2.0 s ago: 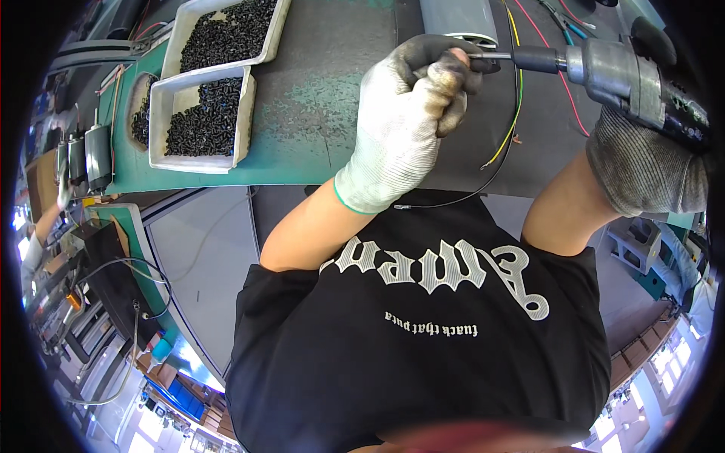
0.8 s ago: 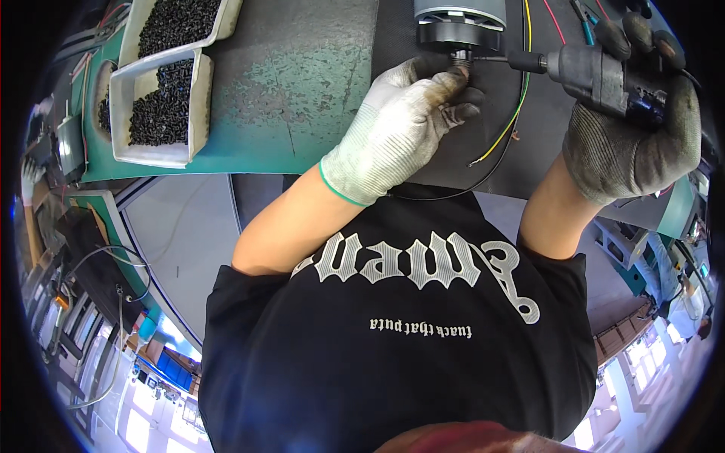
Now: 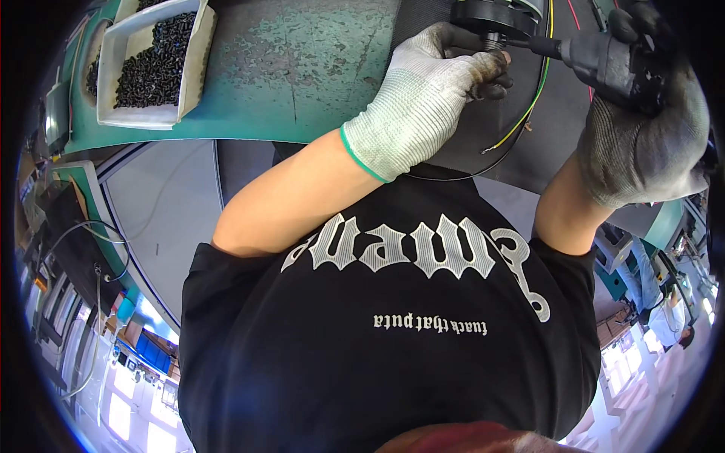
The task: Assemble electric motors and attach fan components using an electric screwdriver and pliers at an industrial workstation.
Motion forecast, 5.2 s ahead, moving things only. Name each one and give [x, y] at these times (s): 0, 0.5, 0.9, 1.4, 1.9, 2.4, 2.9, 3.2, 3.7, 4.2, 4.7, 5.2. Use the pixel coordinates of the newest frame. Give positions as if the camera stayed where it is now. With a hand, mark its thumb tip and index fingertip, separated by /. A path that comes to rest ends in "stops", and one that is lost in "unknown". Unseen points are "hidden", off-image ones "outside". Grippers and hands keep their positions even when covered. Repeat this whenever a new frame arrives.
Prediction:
grey and black electric screwdriver: [612, 66] [630, 94] [638, 108] [617, 120] [635, 150] [653, 200] [631, 133] [617, 78] [613, 60] [697, 136] stops
left hand: [498, 59]/[488, 45] [489, 42]/[489, 40] [461, 55]/[468, 58] [139, 48]/[131, 45] [208, 65]/[230, 10] [494, 83]/[513, 106] [496, 87]/[497, 106] [477, 43]/[495, 54] [490, 51]/[492, 62] [458, 51]/[431, 46] [166, 34]/[163, 40] [106, 25]/[100, 34]

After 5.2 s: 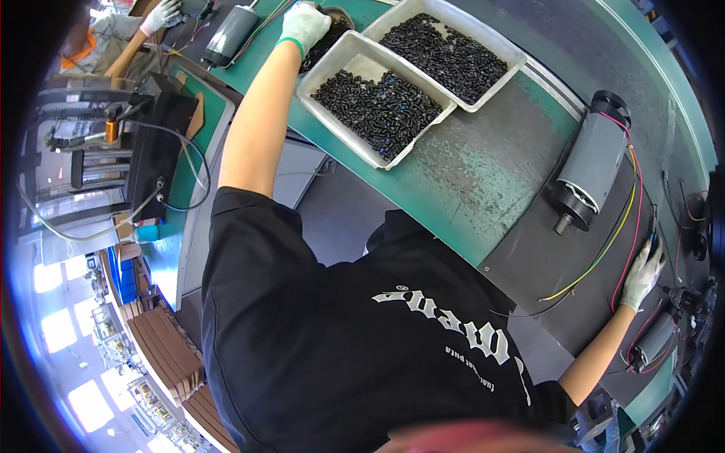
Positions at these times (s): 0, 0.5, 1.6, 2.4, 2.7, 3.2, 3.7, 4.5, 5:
blue-handled pliers: [655, 238] [655, 238] [648, 257] [637, 177] [667, 287] [660, 327] [656, 236] [647, 245] [647, 245]
grey cylindrical motor with fan and wires: [594, 159] [594, 159] [594, 159] [584, 159] [629, 203] [609, 258] [597, 254] [659, 107] [681, 151]
left hand: [330, 12]/[319, 13] [325, 19]/[316, 16] [624, 206]/[621, 208] [625, 111]/[592, 92] [652, 256]/[662, 153] [600, 336]/[673, 283] [586, 331]/[665, 242] [266, 125]/[261, 115] [269, 74]/[250, 76]
right hand: [649, 244]/[660, 238] [646, 243]/[659, 237] [639, 284]/[669, 236] [639, 178]/[635, 179] [648, 296]/[661, 247] [666, 323]/[686, 271] [625, 250]/[648, 236] [634, 37]/[637, 38] outside

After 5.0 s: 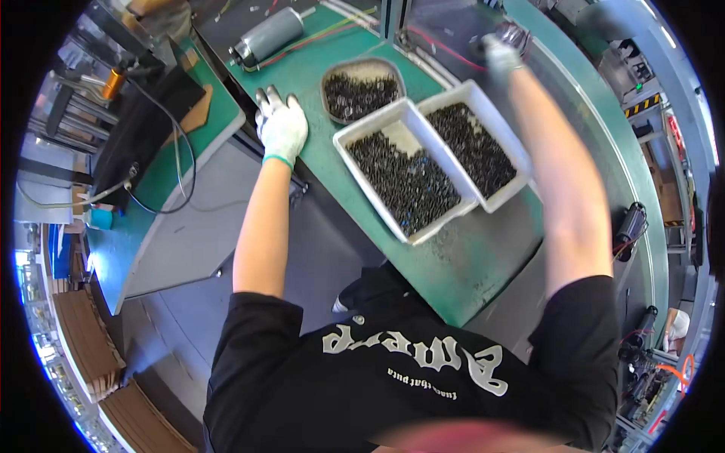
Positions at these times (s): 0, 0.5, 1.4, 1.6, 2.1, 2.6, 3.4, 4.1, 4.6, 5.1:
grey and black electric screwdriver: [637, 360] [637, 360] [623, 345] [617, 337] [627, 333] [591, 346] [583, 330] [589, 323] [582, 317] [593, 338]
grey cylindrical motor with fan and wires: [510, 40] [572, 211] [556, 285] stops
left hand: [284, 101]/[262, 94] [375, 85]/[367, 64] [560, 229]/[560, 217] [588, 284]/[588, 276] [583, 302]/[580, 299] [547, 313]/[534, 325] [534, 283]/[538, 295] [533, 294]/[533, 296] [536, 301]/[531, 295] [535, 297]/[540, 303]
right hand: [478, 37]/[476, 44] [555, 258]/[557, 272] [632, 339]/[640, 322] [638, 347]/[648, 322] [627, 340]/[639, 316] [608, 356]/[620, 338] [601, 343]/[611, 330] [596, 327]/[608, 317] [593, 323]/[606, 313] [622, 350]/[628, 329]

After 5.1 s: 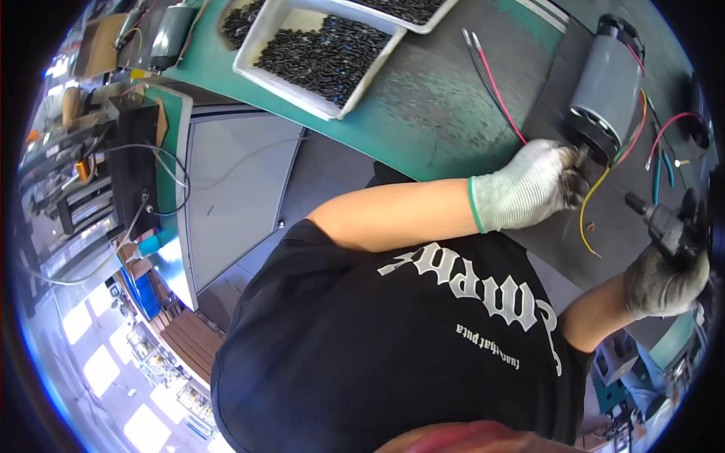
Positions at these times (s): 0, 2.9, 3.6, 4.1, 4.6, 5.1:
grey and black electric screwdriver: [671, 230] [656, 235] [660, 201] [659, 195] [700, 279] hidden
left hand: [578, 153]/[588, 162] [590, 190]/[589, 206] [576, 149]/[587, 163] [585, 151]/[586, 164] [580, 163]/[566, 158] [378, 46]/[358, 45]

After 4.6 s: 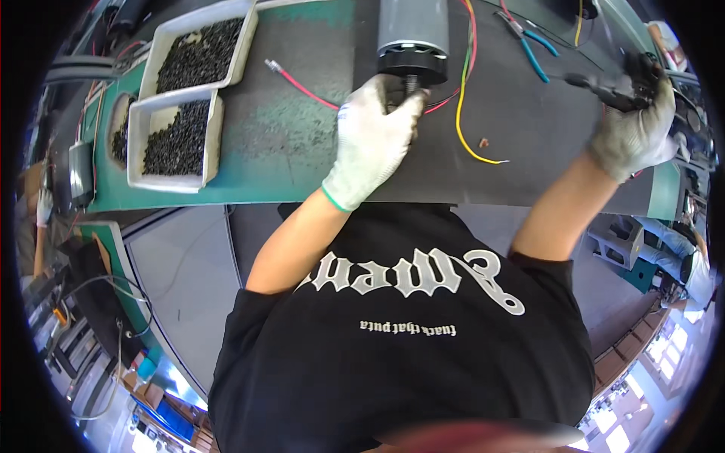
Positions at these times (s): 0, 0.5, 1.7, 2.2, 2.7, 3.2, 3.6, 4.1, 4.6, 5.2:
grey and black electric screwdriver: [623, 93] [645, 78] stops
blue-handled pliers: [528, 43] [528, 43] [554, 58] [499, 12] [524, 14] outside outside [594, 59] [568, 9] [530, 37]
grey cylindrical motor with fan and wires: [412, 32] [412, 32] [412, 32] [412, 32] [412, 32] [412, 32] [415, 18] [497, 25] [489, 51] outside
left hand: [424, 96]/[413, 103] [195, 125]/[187, 131] [106, 113]/[106, 108] outside outside outside outside [515, 109]/outside [493, 129]/[481, 12] [436, 222]/[447, 166]
right hand: [634, 71]/[649, 71] [538, 59]/[551, 43] [554, 72]/[568, 67] [498, 69]/[530, 1] [492, 63]/outside [502, 19]/outside [479, 2]/outside [617, 100]/[588, 26] [552, 16]/outside outside

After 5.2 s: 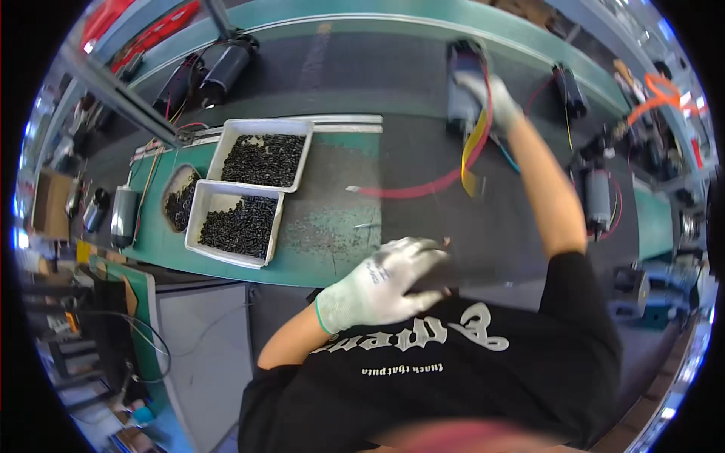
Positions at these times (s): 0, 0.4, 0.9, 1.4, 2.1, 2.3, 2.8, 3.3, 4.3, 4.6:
grey and black electric screwdriver: [600, 147] [600, 147] [600, 147] [600, 147] [600, 147] [593, 143] [579, 179] [562, 165] [535, 203] [544, 206]
grey cylindrical motor with fan and wires: [467, 88] [502, 74] [502, 74] [502, 74] [502, 74] [502, 74] [502, 74] hidden hidden hidden
grey cylindrical motor with fan and wires: [597, 198] [597, 198] [606, 215] [454, 153] [422, 147] stops
left hand: [444, 286]/[449, 248] [357, 266]/[357, 260] [347, 283]/[351, 276] [251, 144]/[243, 135] [257, 136]/[252, 127] [262, 136]/[257, 125] [264, 132]/[262, 125] [418, 190]/[430, 183] [453, 221]/[449, 214] [456, 224]/[451, 217]
right hand: [467, 87]/[466, 81] [542, 124]/[548, 124] [608, 210]/[612, 199] [447, 147]/[462, 121] [602, 148]/[625, 153] [590, 135]/[595, 116] [570, 168]/[577, 148] [602, 175]/[591, 138] [562, 178]/[551, 153] [558, 182]/[546, 160]

